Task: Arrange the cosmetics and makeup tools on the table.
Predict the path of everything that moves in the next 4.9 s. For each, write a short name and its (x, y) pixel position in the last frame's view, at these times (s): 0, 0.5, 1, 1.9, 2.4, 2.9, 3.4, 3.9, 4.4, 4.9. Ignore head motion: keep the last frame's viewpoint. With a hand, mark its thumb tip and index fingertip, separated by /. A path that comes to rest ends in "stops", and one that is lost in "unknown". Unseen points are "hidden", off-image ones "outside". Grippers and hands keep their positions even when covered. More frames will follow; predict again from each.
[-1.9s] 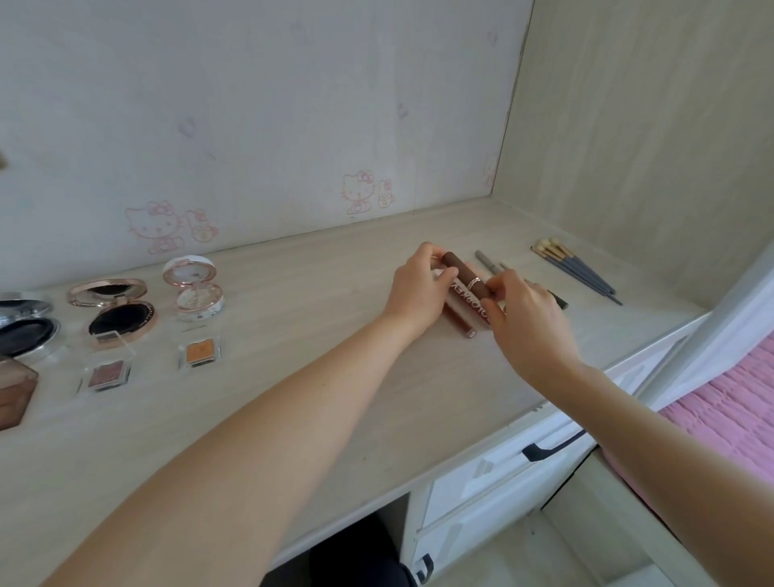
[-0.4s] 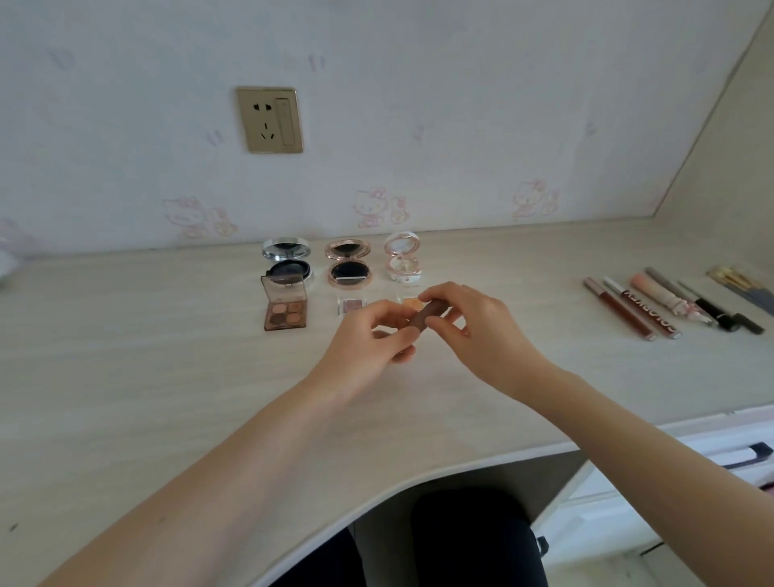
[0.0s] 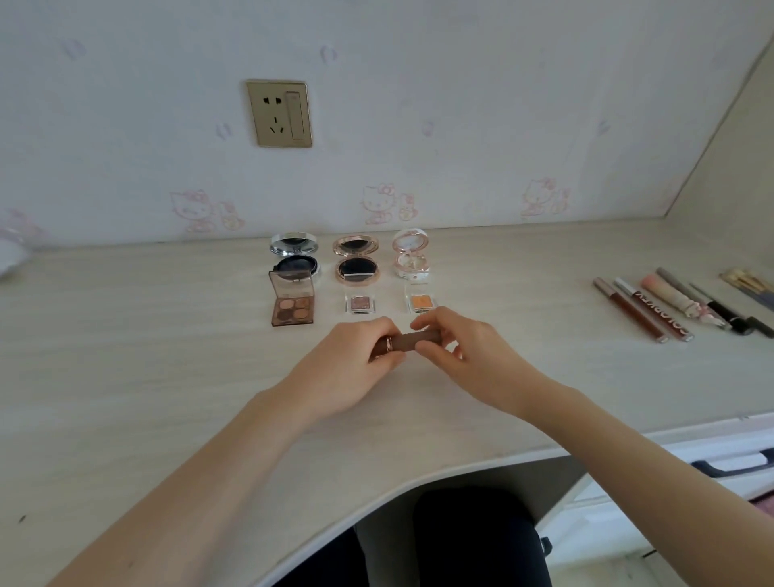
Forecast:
brown lipstick with rose-gold sleeve: (382, 346) (376, 350) (370, 353) (370, 319) (429, 266) (469, 233) (459, 241) stops
brown lipstick cap: (416, 340) (409, 331) (405, 340) (457, 310) (482, 272) (498, 241) (475, 244) stops
left hand: (402, 349)/(401, 347) (402, 341)/(391, 334) (410, 354)/(378, 353) (380, 322)/(372, 330) (436, 272)/(433, 268) (468, 240)/(463, 237) (453, 243)/(454, 239) (452, 243)/(451, 240) (456, 218)/(462, 200) (587, 262)/(588, 249)
right hand: (418, 344)/(412, 332) (398, 332)/(396, 334) (401, 339)/(396, 334) (453, 305)/(451, 284) (479, 272)/(482, 259) (496, 243)/(495, 236) (475, 250)/(472, 240) (468, 253)/(468, 241) (519, 252)/(516, 238) (658, 288)/(651, 274)

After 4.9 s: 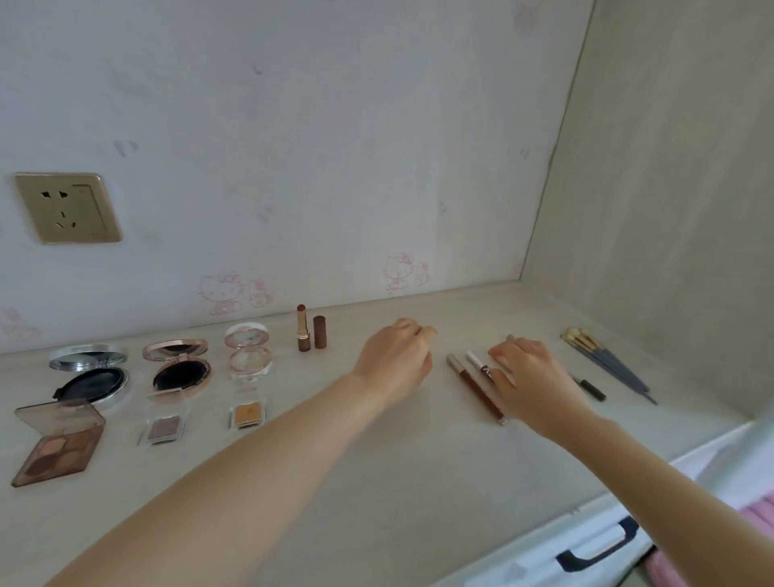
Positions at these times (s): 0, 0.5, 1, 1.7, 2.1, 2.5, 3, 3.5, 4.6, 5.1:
black lipstick with rose-gold sleeve: (573, 392) (573, 392) (574, 390) (562, 369) (496, 393) (410, 418) (274, 447) (196, 492) (152, 505) (138, 489)
black lipstick cap: (558, 377) (558, 377) (558, 380) (542, 361) (475, 382) (385, 408) (264, 413) (227, 484) (173, 502) (208, 469)
left hand: (425, 346)/(429, 330) (512, 367)/(512, 360) (547, 361)/(544, 352) (529, 354)/(526, 352) (460, 375)/(458, 373) (371, 398)/(375, 394) (276, 424)/(282, 417) (226, 484)/(235, 467) (187, 514)/(178, 496) (171, 488)/(145, 482)
right hand: (493, 365)/(489, 350) (565, 386)/(562, 375) (572, 386)/(559, 368) (559, 370)/(554, 357) (491, 398)/(493, 388) (411, 418)/(407, 414) (290, 436)/(283, 442) (252, 480)/(239, 472) (194, 498)/(183, 478) (222, 470)/(226, 460)

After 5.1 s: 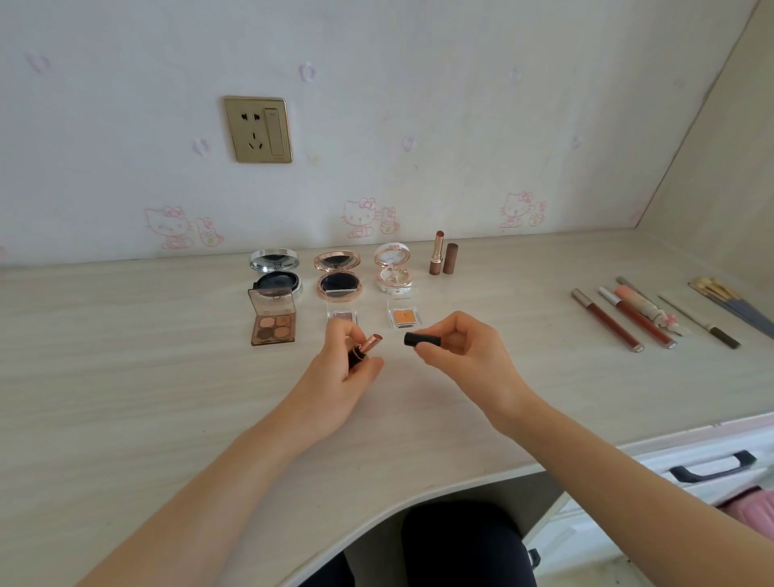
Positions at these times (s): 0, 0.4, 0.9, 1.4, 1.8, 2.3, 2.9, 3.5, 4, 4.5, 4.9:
black lipstick with rose-gold sleeve: (363, 350) (368, 339) (419, 346) (461, 277) (448, 282) (444, 274) stops
black lipstick cap: (422, 340) (425, 348) (460, 337) (494, 293) (471, 283) (458, 275) stops
left hand: (381, 355)/(367, 346) (359, 341)/(384, 349) (420, 351)/(426, 349) (463, 279)/(461, 272) (448, 282)/(447, 278) (436, 271)/(440, 269) (437, 269)/(437, 269) (441, 258)/(440, 251) (521, 303)/(519, 291) (564, 297)/(568, 283) (576, 302)/(590, 293)
right hand: (418, 347)/(421, 339) (424, 349)/(421, 341) (458, 334)/(463, 325) (492, 294)/(493, 279) (467, 289)/(468, 284) (458, 280)/(459, 273) (456, 279)/(456, 272) (511, 285)/(509, 276) (605, 323)/(597, 310) (621, 327)/(627, 321) (619, 327)/(622, 328)

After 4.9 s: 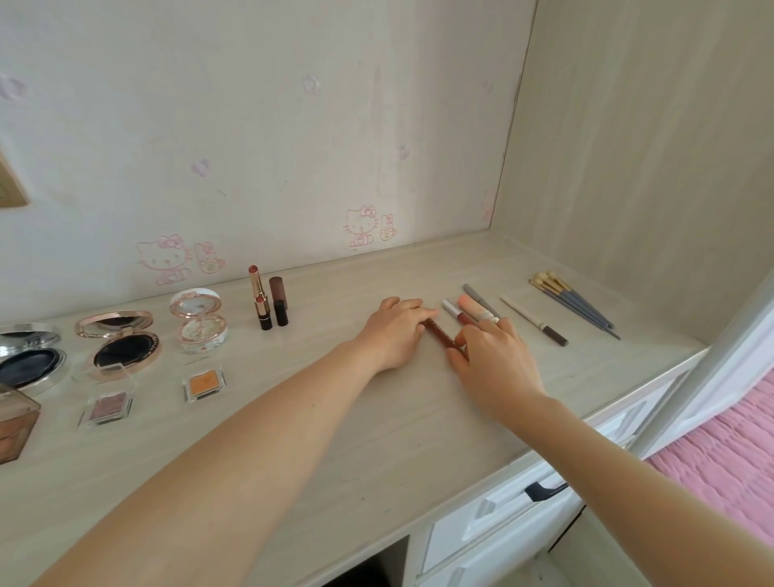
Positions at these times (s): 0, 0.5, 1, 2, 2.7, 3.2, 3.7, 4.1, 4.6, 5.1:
brown lip gloss tube with metallic cap: (443, 336) (424, 347) (363, 375) (125, 401) (72, 514) (48, 529) (47, 541) (44, 531) (47, 527) (54, 520)
left hand: (419, 322)/(435, 308) (399, 338)/(403, 337) (344, 368)/(345, 364) (176, 375)/(196, 371) (144, 493)/(140, 472) (123, 505)/(99, 516) (125, 525)/(96, 527) (131, 507)/(112, 490) (127, 506)/(108, 500) (120, 504)/(113, 494)
right hand: (452, 346)/(461, 344) (450, 353)/(454, 347) (409, 377)/(407, 366) (213, 441)/(224, 427) (182, 462)/(172, 473) (152, 477)/(143, 463) (161, 496)/(129, 471) (173, 467)/(154, 482) (181, 458)/(165, 476) (190, 465)/(161, 465)

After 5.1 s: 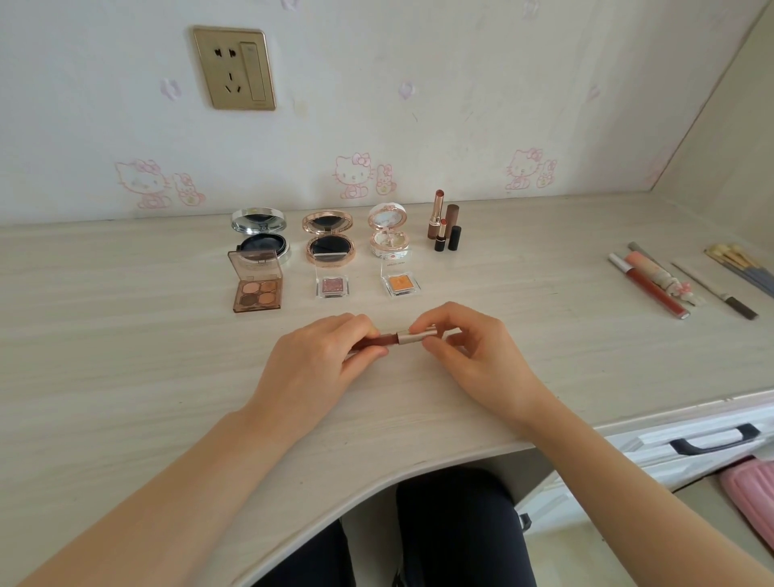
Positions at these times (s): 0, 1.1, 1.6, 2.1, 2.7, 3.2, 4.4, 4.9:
brown lip gloss tube with metallic cap: (382, 340) (382, 337) (387, 328) (427, 322) (468, 306) (459, 313) stops
left hand: (385, 350)/(374, 343) (382, 347)/(372, 340) (374, 331)/(373, 328) (406, 349)/(410, 335) (475, 318)/(479, 294) (492, 358)/(469, 301) (477, 311)/(479, 306) (597, 272)/(604, 275)
right hand: (425, 337)/(413, 330) (429, 319)/(420, 323) (454, 314)/(446, 297) (479, 277)/(466, 268) (475, 246)/(460, 243) (433, 259)/(430, 261) (562, 287)/(548, 286) (692, 290)/(677, 282)

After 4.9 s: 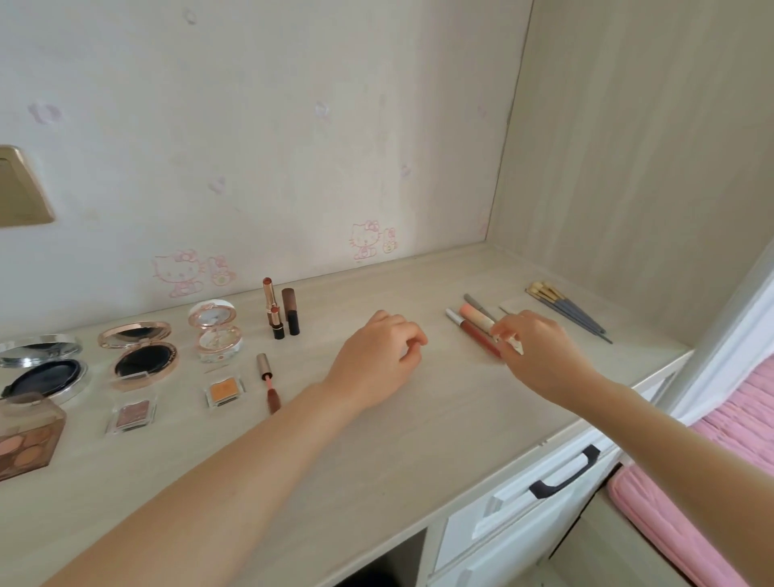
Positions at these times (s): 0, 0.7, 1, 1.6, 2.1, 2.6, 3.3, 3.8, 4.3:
pink tube with ornate white bunny cap: (486, 324) (489, 326) (491, 316) (427, 318) (312, 362) (178, 410) (159, 440) (164, 446) (168, 447)
left hand: (415, 340)/(425, 340) (474, 315)/(475, 300) (459, 309)/(470, 288) (397, 321)/(402, 301) (287, 381)/(295, 366) (167, 448)/(159, 438) (159, 478)/(149, 462) (155, 481)/(164, 457) (154, 482)/(167, 457)
right hand: (502, 338)/(492, 331) (501, 332)/(505, 328) (502, 321)/(505, 316) (453, 322)/(448, 314) (338, 350)/(331, 345) (196, 382)/(200, 394) (132, 458)/(160, 431) (144, 453)/(151, 440) (133, 457)/(161, 417)

